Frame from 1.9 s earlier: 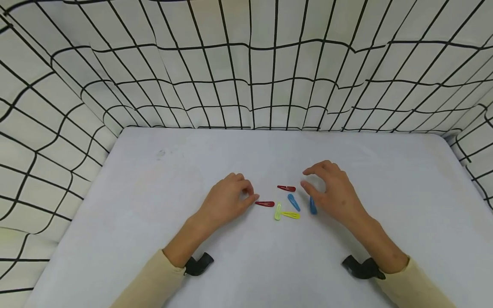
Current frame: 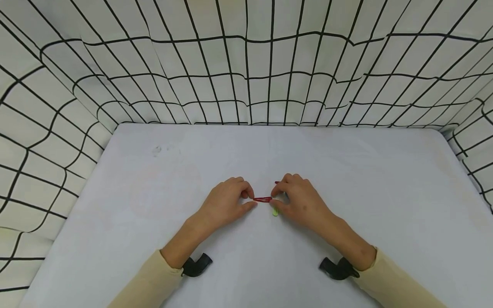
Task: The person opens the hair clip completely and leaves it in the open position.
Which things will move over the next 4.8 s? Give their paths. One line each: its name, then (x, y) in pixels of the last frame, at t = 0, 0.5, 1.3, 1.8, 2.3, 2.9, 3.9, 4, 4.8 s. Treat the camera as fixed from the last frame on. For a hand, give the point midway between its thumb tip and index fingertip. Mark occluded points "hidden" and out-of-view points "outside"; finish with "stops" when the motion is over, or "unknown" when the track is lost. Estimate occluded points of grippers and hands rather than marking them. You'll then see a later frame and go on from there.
red snap hair clip: (263, 199) (262, 200) (265, 191) (265, 189) (264, 187) stops
left hand: (244, 202) (243, 202) (249, 195) (249, 193) (248, 190) (247, 189) (245, 188) stops
right hand: (263, 201) (261, 201) (262, 194) (261, 192) (262, 190) (261, 189) stops

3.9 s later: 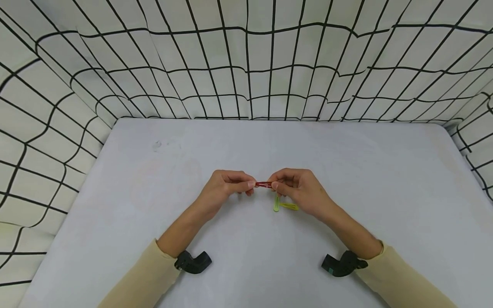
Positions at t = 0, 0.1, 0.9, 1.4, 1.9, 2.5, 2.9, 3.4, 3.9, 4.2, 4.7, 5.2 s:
red snap hair clip: (263, 184) (264, 184) (262, 182) (262, 182) (259, 183) (259, 180) (257, 179) (255, 179) (248, 178) (244, 178) (238, 181) (232, 184)
left hand: (246, 184) (246, 184) (245, 182) (246, 178) (244, 177) (245, 178) (245, 177) (243, 176) (237, 174) (233, 174) (229, 176) (224, 179)
right hand: (261, 186) (261, 186) (258, 184) (257, 186) (255, 188) (253, 184) (252, 185) (249, 182) (242, 182) (238, 183) (232, 185) (227, 186)

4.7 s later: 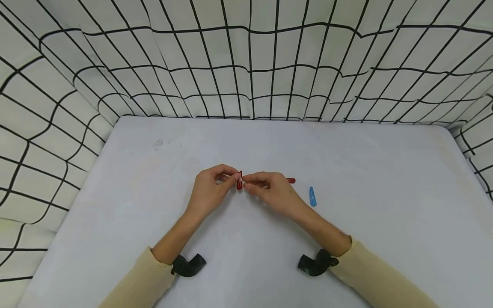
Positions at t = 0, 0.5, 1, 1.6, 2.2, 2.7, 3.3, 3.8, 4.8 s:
light green snap hair clip: (278, 204) (278, 204) (278, 204) (278, 204) (278, 204) (278, 204) (278, 204) (277, 201) (276, 194)
left hand: (231, 176) (225, 178) (225, 181) (224, 178) (236, 177) (252, 188) (262, 206) (266, 211) (262, 199)
right hand: (233, 184) (228, 185) (231, 186) (241, 182) (257, 180) (264, 187) (269, 197) (268, 200) (269, 189)

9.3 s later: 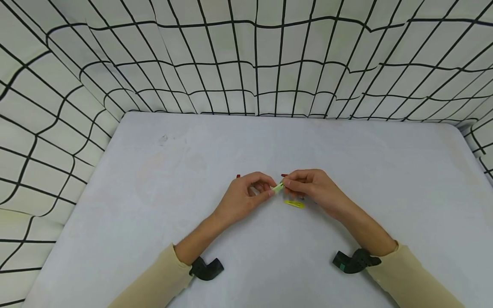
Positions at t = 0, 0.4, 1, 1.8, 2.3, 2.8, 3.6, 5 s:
light green snap hair clip: (278, 187) (277, 188) (272, 188) (261, 189) (255, 189) (252, 188) (252, 188) hidden
left hand: (265, 190) (264, 190) (257, 193) (246, 198) (241, 196) (239, 194) (239, 192) (261, 193)
right hand: (274, 185) (271, 183) (266, 179) (252, 181) (245, 181) (242, 181) (243, 180) (280, 177)

